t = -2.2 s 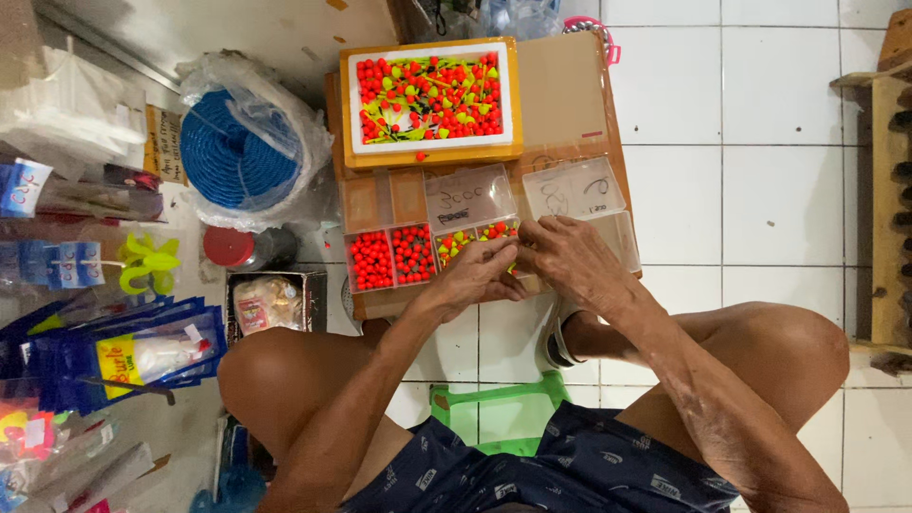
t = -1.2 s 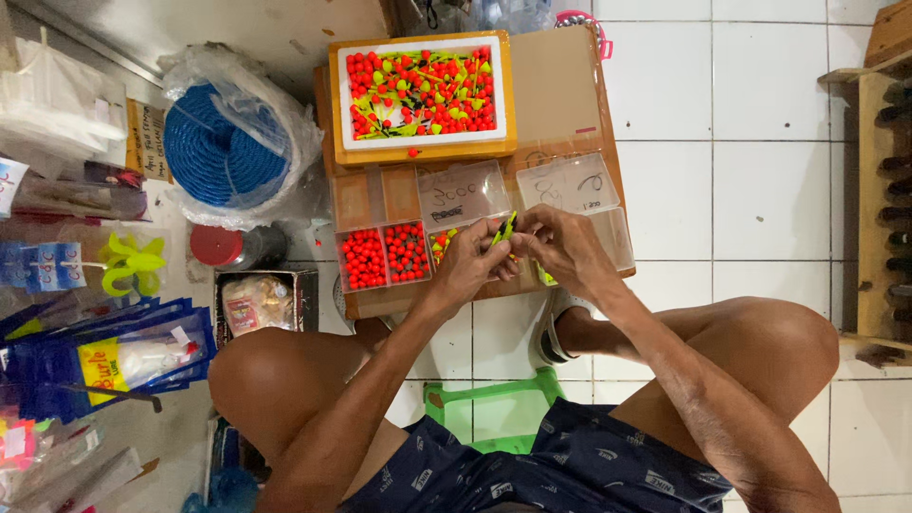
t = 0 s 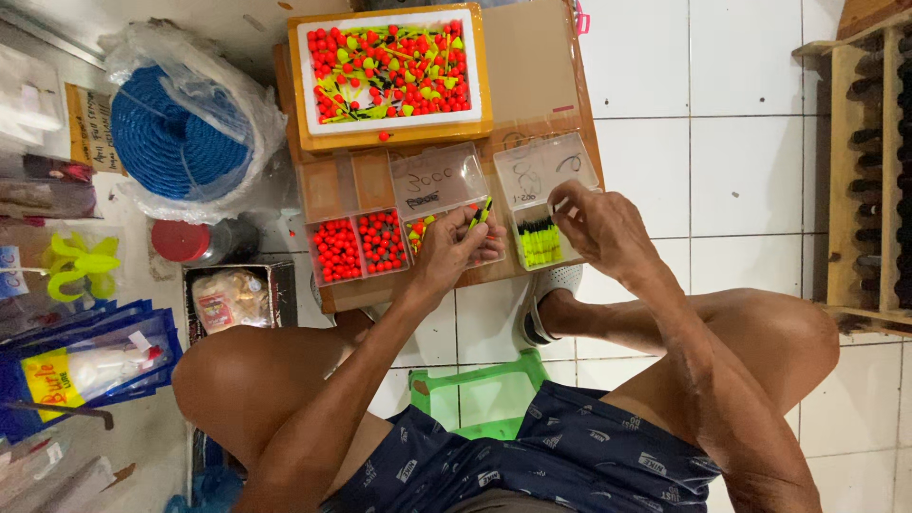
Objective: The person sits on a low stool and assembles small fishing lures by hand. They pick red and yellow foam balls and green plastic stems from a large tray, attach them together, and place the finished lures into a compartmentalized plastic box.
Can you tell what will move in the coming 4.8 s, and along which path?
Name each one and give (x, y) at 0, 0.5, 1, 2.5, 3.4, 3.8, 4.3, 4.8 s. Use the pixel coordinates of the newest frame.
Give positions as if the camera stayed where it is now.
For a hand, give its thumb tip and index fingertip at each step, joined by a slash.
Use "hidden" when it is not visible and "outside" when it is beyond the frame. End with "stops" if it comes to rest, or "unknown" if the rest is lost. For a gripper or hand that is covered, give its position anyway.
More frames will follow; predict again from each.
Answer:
bunch of yellow-green stems with black tips: (482, 214) (491, 226) (494, 238) (501, 234) (484, 229) (486, 235) (486, 227) (491, 229)
yellow-green stem with black tip: hidden hidden (510, 226) (517, 237) (535, 213) (529, 236) hidden hidden
left hand: (487, 223)/(494, 221) (493, 233)/(504, 230) (508, 242)/(513, 236) (505, 239)/(510, 240) (482, 225)/(490, 211) (486, 227)/(490, 202) (496, 240)/(494, 203) (500, 241)/(500, 211)
right hand: (561, 221)/(553, 204) (561, 227)/(555, 227) (516, 226)/(513, 217) (524, 235)/(514, 219) (539, 227)/(527, 194) (543, 242)/(526, 224) (533, 240)/(525, 234) (537, 211)/(529, 206)

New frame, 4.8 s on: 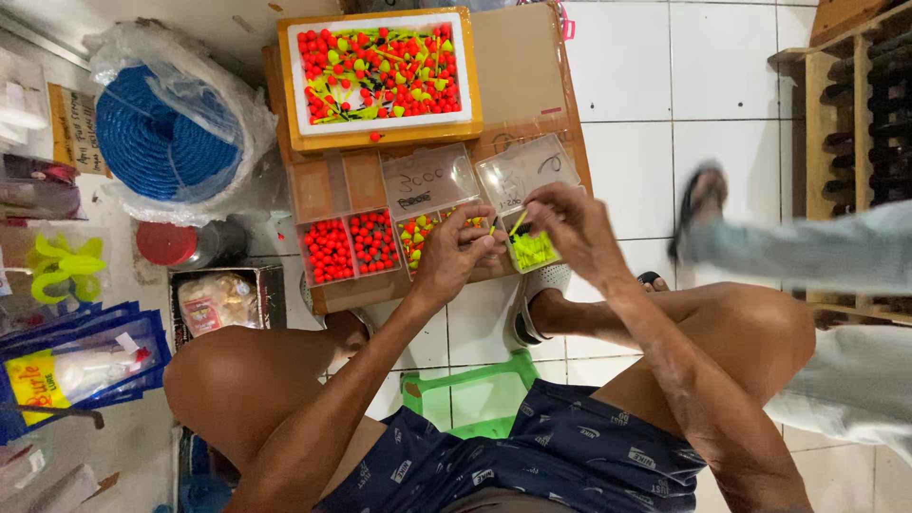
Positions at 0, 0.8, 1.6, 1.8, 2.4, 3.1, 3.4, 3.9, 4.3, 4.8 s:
left hand: (492, 239)/(492, 211) (491, 240)/(497, 214) (489, 239)/(489, 209) (493, 241)/(490, 209) (519, 278)/(533, 269) (522, 292)/(531, 283) (521, 291)/(527, 287) (520, 304)/(519, 302) (526, 312)/(519, 313) (505, 326)/(517, 318)
right hand: (528, 209)/(521, 205) (531, 246)/(525, 246) (533, 229)/(521, 215) (511, 226)/(501, 211) (546, 228)/(537, 213) (535, 251)/(522, 233) (529, 241)/(516, 230) (510, 212)/(504, 210) (362, 122)/(362, 108) (350, 94)/(359, 100)

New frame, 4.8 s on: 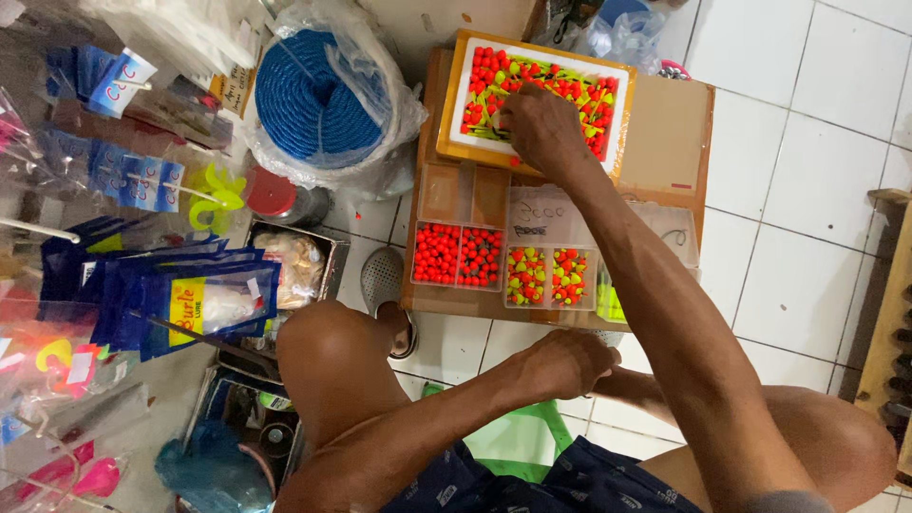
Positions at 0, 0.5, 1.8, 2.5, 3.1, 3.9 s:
bunch of yellow-green stems: hidden hidden (589, 295) (587, 267) (697, 237) (583, 260)
left hand: (585, 377)/(597, 372) (603, 375)/(600, 372) (585, 257)/(627, 286) (589, 260)/(622, 280) (599, 276)/(607, 281) (572, 256)/(582, 258)
right hand: (509, 113)/(513, 121) (511, 116)/(515, 116) (623, 311)/(625, 310) (594, 285)/(590, 286) (682, 245)/(675, 253) (589, 281)/(586, 275)

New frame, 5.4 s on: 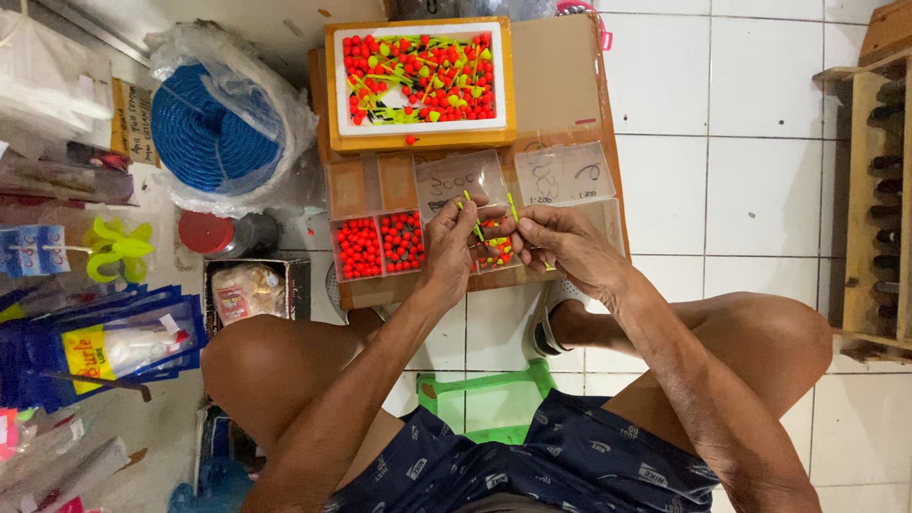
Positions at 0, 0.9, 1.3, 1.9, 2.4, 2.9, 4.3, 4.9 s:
bunch of yellow-green stems: (472, 215) (476, 207) (485, 211) (484, 212) (484, 213) (494, 221) (510, 234) (495, 224)
thin yellow-green stem: (513, 209) (552, 213) (545, 221) (546, 224) (548, 226) (550, 228) hidden hidden
left hand: (469, 201)/(482, 201) (483, 209)/(489, 195) (489, 212)/(492, 193) (490, 214)/(493, 194) (491, 216)/(495, 194) (500, 232)/(505, 199) (512, 251)/(523, 216) (501, 235)/(511, 217)
right hand: (517, 224)/(502, 233) (573, 214)/(566, 204) (568, 239)/(551, 240) (564, 223)/(555, 220) (561, 234)/(548, 229) (570, 238)/(560, 228) (549, 250)/(540, 255) (565, 243)/(551, 212)

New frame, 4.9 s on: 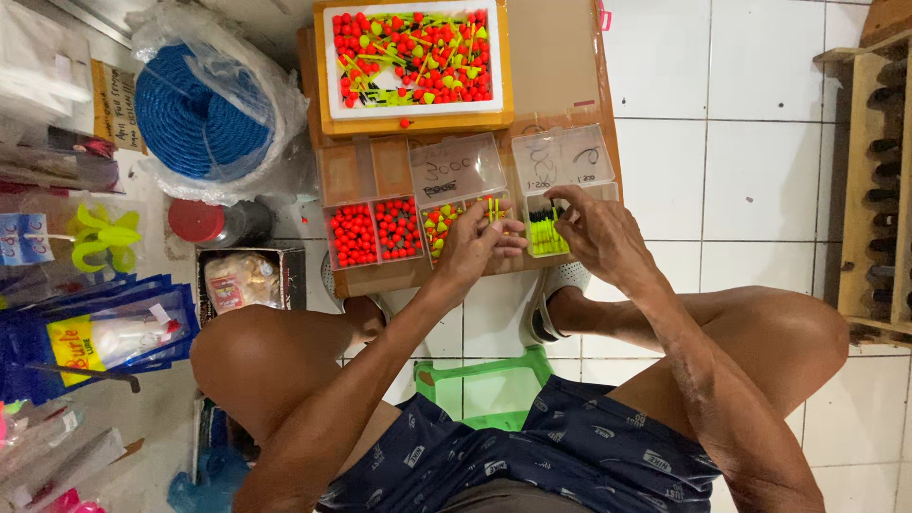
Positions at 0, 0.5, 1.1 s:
bunch of yellow-green stems: (493, 209) (494, 205) (512, 229)
left hand: (499, 221)/(509, 203) (499, 218)/(511, 204) (519, 239)/(520, 193)
right hand: (564, 228)/(550, 197) (554, 223)/(546, 219) (528, 221)/(496, 209)

